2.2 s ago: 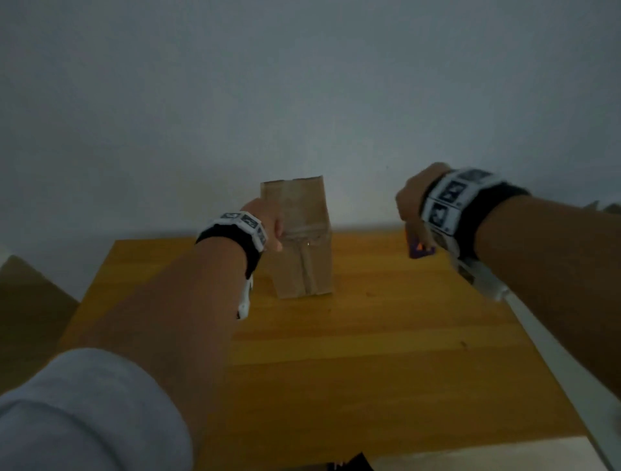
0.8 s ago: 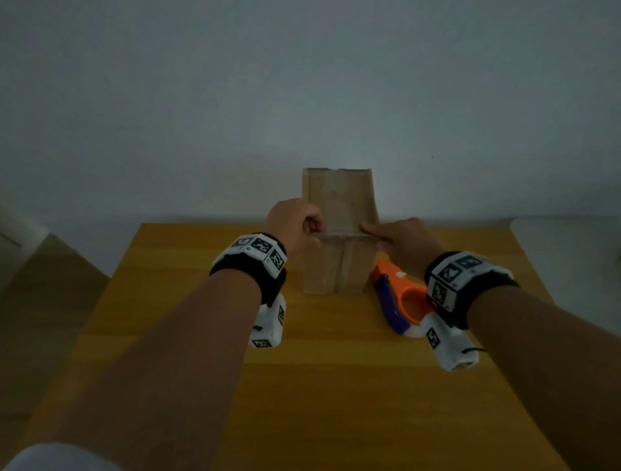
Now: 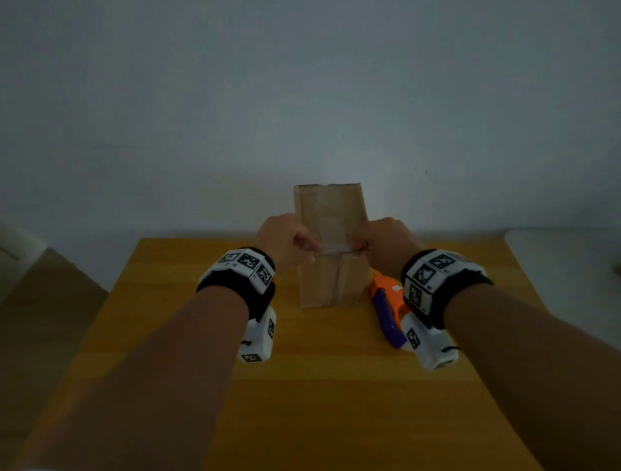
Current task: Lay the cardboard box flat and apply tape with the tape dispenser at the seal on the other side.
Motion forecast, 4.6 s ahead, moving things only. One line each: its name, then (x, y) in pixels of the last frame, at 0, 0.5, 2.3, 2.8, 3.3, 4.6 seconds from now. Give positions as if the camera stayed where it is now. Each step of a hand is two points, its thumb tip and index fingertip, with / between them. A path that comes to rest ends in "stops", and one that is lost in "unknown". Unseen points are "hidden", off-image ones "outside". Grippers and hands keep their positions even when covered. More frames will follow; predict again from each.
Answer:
brown cardboard box: (332, 245) (334, 246) (300, 315) (306, 314) stops
orange and purple tape dispenser: (389, 310) (389, 310) (389, 310) (388, 304) (395, 267) (342, 207)
left hand: (319, 255)/(320, 245) (321, 252)/(311, 249) (284, 269)/(279, 244) (303, 265)/(298, 248) (314, 230)/(304, 217) (293, 207)/(291, 217)
right hand: (369, 246)/(355, 248) (370, 246)/(357, 248) (390, 261)/(388, 267) (383, 332)/(390, 286) (402, 275)/(418, 286) (371, 238)/(364, 209)

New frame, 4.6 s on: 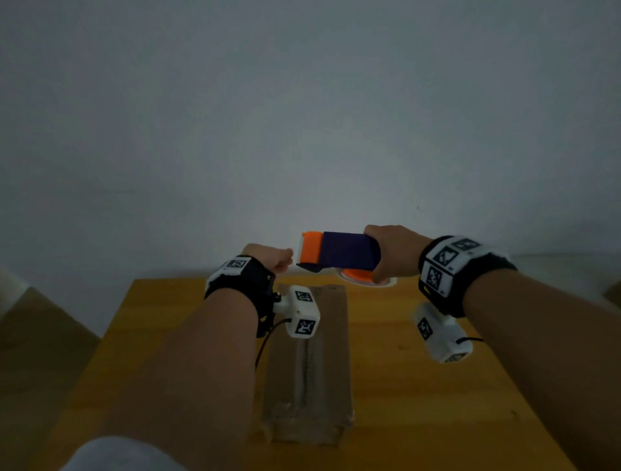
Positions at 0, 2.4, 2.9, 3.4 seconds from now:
orange and purple tape dispenser: (345, 254) (378, 274) stops
left hand: (293, 249)/(292, 259) (281, 282)/(271, 280) (293, 287)/(296, 284) (330, 288)/(330, 282)
right hand: (373, 279)/(363, 250) (378, 287)/(386, 260) (394, 287)/(397, 270) (380, 288)/(386, 262)

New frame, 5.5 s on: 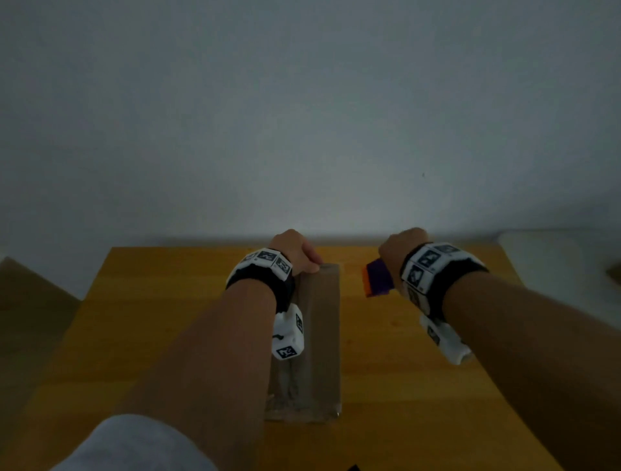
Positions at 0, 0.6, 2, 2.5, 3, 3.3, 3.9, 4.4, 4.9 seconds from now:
brown cardboard box: (306, 341) (300, 340) (301, 342) (302, 342) (303, 343) (304, 343) (299, 278) (303, 260) (301, 256)
orange and purple tape dispenser: (380, 278) (365, 282) (344, 296) stops
left hand: (319, 265)/(322, 261) (318, 267)/(325, 262) (281, 262)/(279, 262) (275, 263)/(269, 264) (295, 269)/(292, 265) (295, 268)/(293, 264) (251, 257)/(228, 259) (252, 237)/(250, 231) (250, 237)/(242, 220)
right hand: (400, 280)/(405, 274) (371, 284)/(387, 282) (329, 264)/(332, 267) (330, 263)/(334, 267) (317, 268)/(319, 264) (313, 271)/(320, 266) (365, 259)/(371, 267) (363, 259)/(366, 266) (359, 247)/(363, 255)

